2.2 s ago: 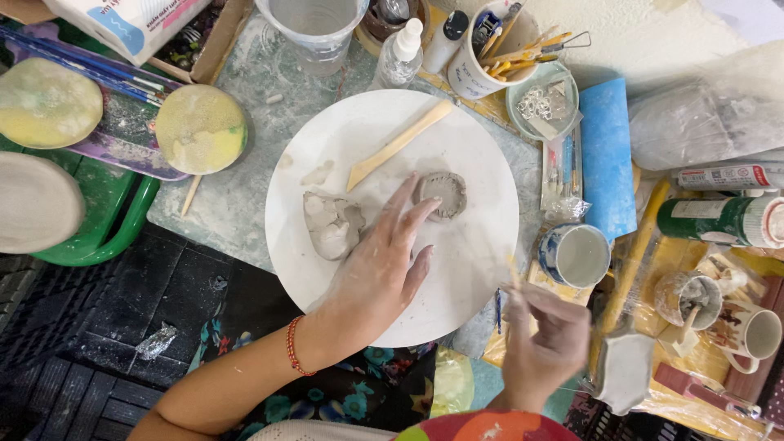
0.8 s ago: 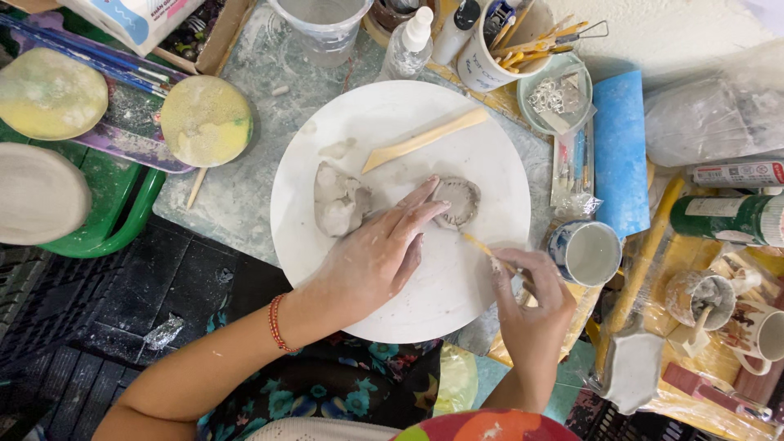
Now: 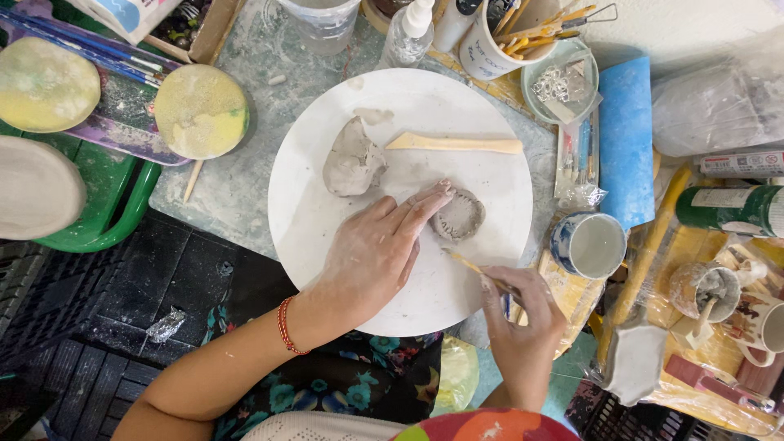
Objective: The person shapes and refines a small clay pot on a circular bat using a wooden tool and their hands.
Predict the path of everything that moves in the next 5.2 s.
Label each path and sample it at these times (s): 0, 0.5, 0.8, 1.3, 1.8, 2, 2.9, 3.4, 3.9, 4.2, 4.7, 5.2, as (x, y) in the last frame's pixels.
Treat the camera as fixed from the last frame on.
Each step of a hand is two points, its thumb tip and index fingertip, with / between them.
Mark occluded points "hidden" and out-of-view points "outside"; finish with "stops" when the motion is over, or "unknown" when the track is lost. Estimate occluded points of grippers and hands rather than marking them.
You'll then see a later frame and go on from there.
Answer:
thin yellow-handled brush: (478, 271) (480, 272) (478, 270) (479, 264) (481, 263) (482, 270) (470, 276) (468, 279) (476, 266) (472, 266) (496, 285) (465, 295)
small clay pot: (457, 214) (458, 219) (457, 219) (458, 218) (456, 217) (458, 219) (458, 221) (457, 220) (459, 220) (458, 221) (450, 235) (429, 250)
left hand: (410, 240)/(443, 185) (412, 242)/(445, 187) (410, 242)/(446, 190) (408, 243)/(444, 190) (409, 242)/(444, 190) (409, 244)/(444, 191) (410, 245)/(445, 192) (408, 245)/(445, 192) (411, 246)/(447, 192) (411, 247)/(446, 194) (429, 305)/(443, 198) (388, 306)/(424, 216)
right hand: (486, 282)/(491, 269) (488, 287)/(496, 278) (486, 290)/(498, 285) (488, 278)/(497, 271) (492, 279)/(502, 274) (488, 281)/(498, 274) (478, 289)/(487, 286) (474, 300)/(484, 293) (484, 283)/(495, 279) (480, 285)/(491, 280) (502, 296)/(510, 289) (478, 307)/(487, 295)

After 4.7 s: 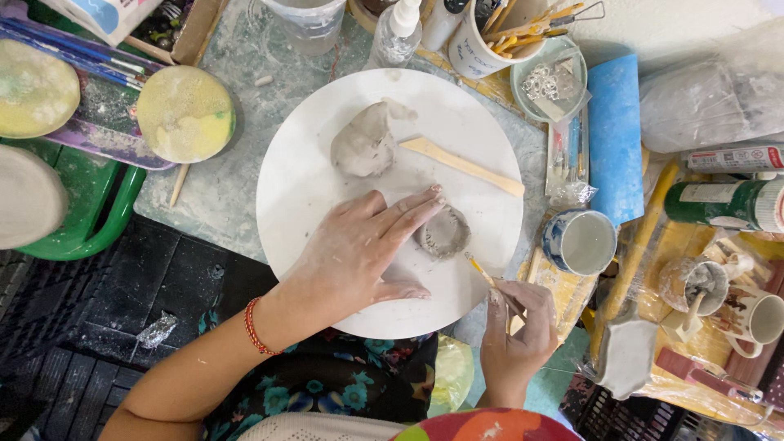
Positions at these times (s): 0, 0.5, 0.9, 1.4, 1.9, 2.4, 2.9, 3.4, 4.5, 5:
thin yellow-handled brush: (490, 281) (459, 291) (450, 289) (447, 290) (450, 293) (455, 296) (459, 293) (463, 277) (466, 268) (456, 277)
small clay pot: (442, 232) (421, 247) (420, 250) (419, 251) (418, 252) (417, 253) (421, 254) (425, 252) (428, 252) (419, 257)
left hand: (423, 302)/(435, 194) (382, 304)/(416, 213) (400, 281)/(424, 226) (401, 280)/(425, 226) (404, 278)/(424, 226) (398, 290)/(422, 226) (416, 292)/(421, 231) (423, 289)/(424, 230) (424, 289)/(425, 230) (404, 296)/(428, 236)
right hand: (496, 291)/(504, 284) (472, 302)/(480, 290) (461, 297)/(466, 284) (464, 299)/(472, 291) (465, 303)/(473, 296) (470, 307)/(479, 299) (476, 305)/(489, 296) (489, 290)/(492, 277) (493, 277)/(485, 258) (486, 288)/(484, 269)

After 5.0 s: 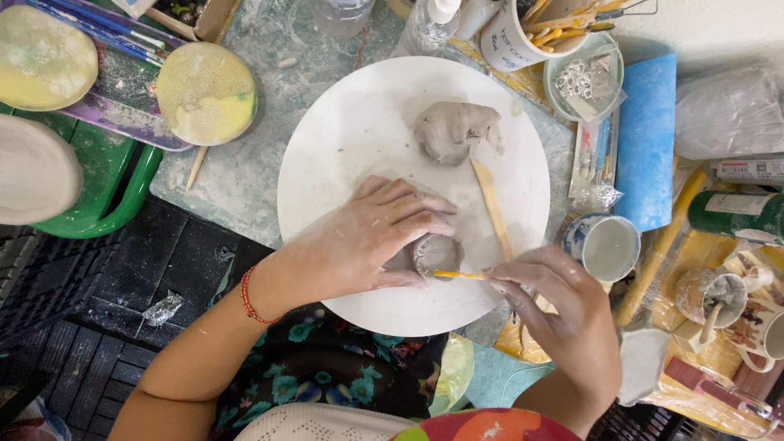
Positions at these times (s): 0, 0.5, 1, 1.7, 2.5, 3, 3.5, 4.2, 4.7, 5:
thin yellow-handled brush: (472, 276) (510, 283) (617, 286) (428, 286) (439, 258) (424, 264) (424, 258) (453, 280) (465, 288) (457, 279)
small clay pot: (436, 254) (433, 253) (419, 256) (378, 228) (372, 222) (371, 225) (369, 226) (377, 240) (407, 259) (411, 258)
left hand: (418, 293)/(447, 233) (403, 303)/(441, 222) (415, 291)/(440, 218) (373, 266)/(401, 198) (368, 256)/(414, 215) (367, 257)/(412, 218) (367, 258)/(411, 217) (384, 275)/(415, 222) (400, 296)/(438, 232) (406, 295)/(441, 229)
right hand: (502, 289)/(502, 270) (527, 303)/(538, 303) (623, 288)/(621, 292) (455, 303)/(472, 301) (455, 269)/(459, 257) (446, 274)/(449, 263) (446, 271)/(451, 262) (476, 293)/(483, 285) (483, 314)/(486, 304) (472, 306)/(478, 295)

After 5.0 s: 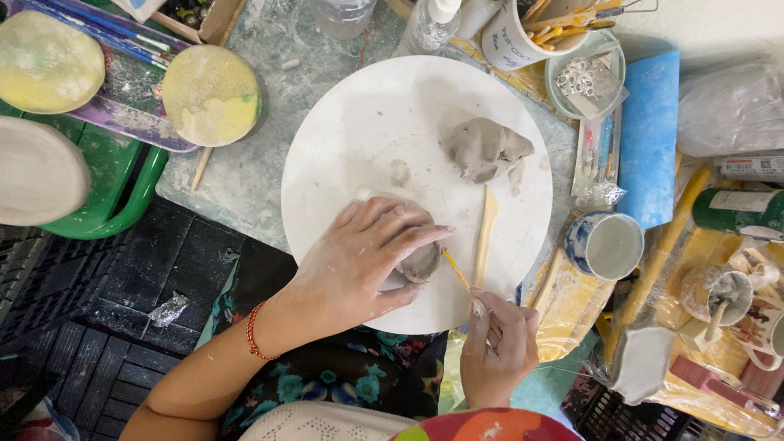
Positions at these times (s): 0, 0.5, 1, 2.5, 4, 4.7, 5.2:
thin yellow-handled brush: (463, 279) (476, 285) (469, 280) (508, 258) (512, 148) stops
small clay pot: (418, 258) (416, 258) (416, 257) (417, 256) (447, 246) (465, 220) (455, 172)
left hand: (413, 295)/(447, 230) (414, 294)/(444, 230) (412, 291)/(442, 229) (413, 292)/(444, 226) (420, 293)/(425, 205) (411, 298)/(424, 260) (395, 348)/(384, 357)
right hand: (478, 306)/(484, 296) (496, 307)/(503, 301) (488, 305)/(497, 301) (530, 270)/(540, 268) (600, 262)/(605, 275) (432, 292)/(451, 233) (425, 273)/(457, 206)

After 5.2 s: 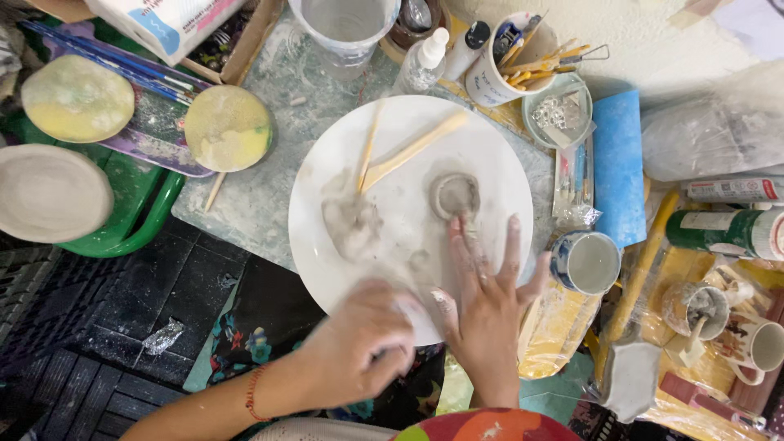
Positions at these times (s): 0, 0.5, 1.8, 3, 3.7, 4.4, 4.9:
small clay pot: (454, 196) (403, 185) (370, 231) (434, 265) (434, 265) (449, 257) (448, 258)
left hand: (400, 356)/(389, 365) (340, 331)/(344, 353) (328, 236)/(342, 180) (356, 283)/(370, 226) (367, 297)/(383, 250) (376, 308)/(391, 261) (374, 302)/(389, 256)
right hand: (427, 288)/(456, 228) (421, 279)/(423, 211) (329, 350)/(387, 249) (573, 315)/(585, 280) (486, 297)/(474, 270) (423, 336)/(445, 275) (435, 324)/(462, 278)

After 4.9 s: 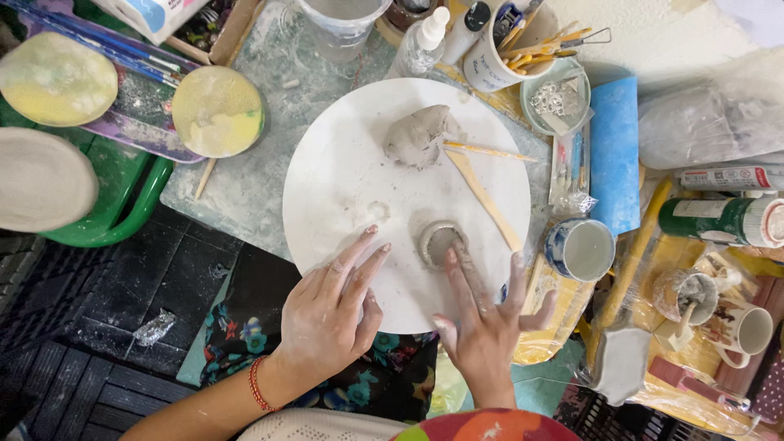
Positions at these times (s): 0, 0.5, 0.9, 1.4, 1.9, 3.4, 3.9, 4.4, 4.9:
thin yellow-handled brush: (491, 152) (491, 152) (491, 152) (491, 152) (491, 152) (515, 188) (549, 242) (662, 305) (644, 287)
small clay pot: (442, 245) (425, 256) (452, 237) (463, 216) (411, 257) (428, 256) stops
left hand: (367, 292)/(382, 245) (360, 283)/(370, 228) (377, 321)/(393, 270) (393, 337)/(400, 309) (342, 254)/(351, 222) (372, 268)/(381, 231) (378, 272)/(382, 231) (386, 269)/(395, 227) (386, 269)/(396, 227)
right hand: (430, 313)/(457, 265) (435, 318)/(459, 273) (429, 318)/(447, 265) (431, 296)/(463, 232) (408, 326)/(430, 265) (538, 232)/(556, 210) (546, 252)/(555, 242) (641, 295)/(620, 289) (624, 273)/(625, 275)

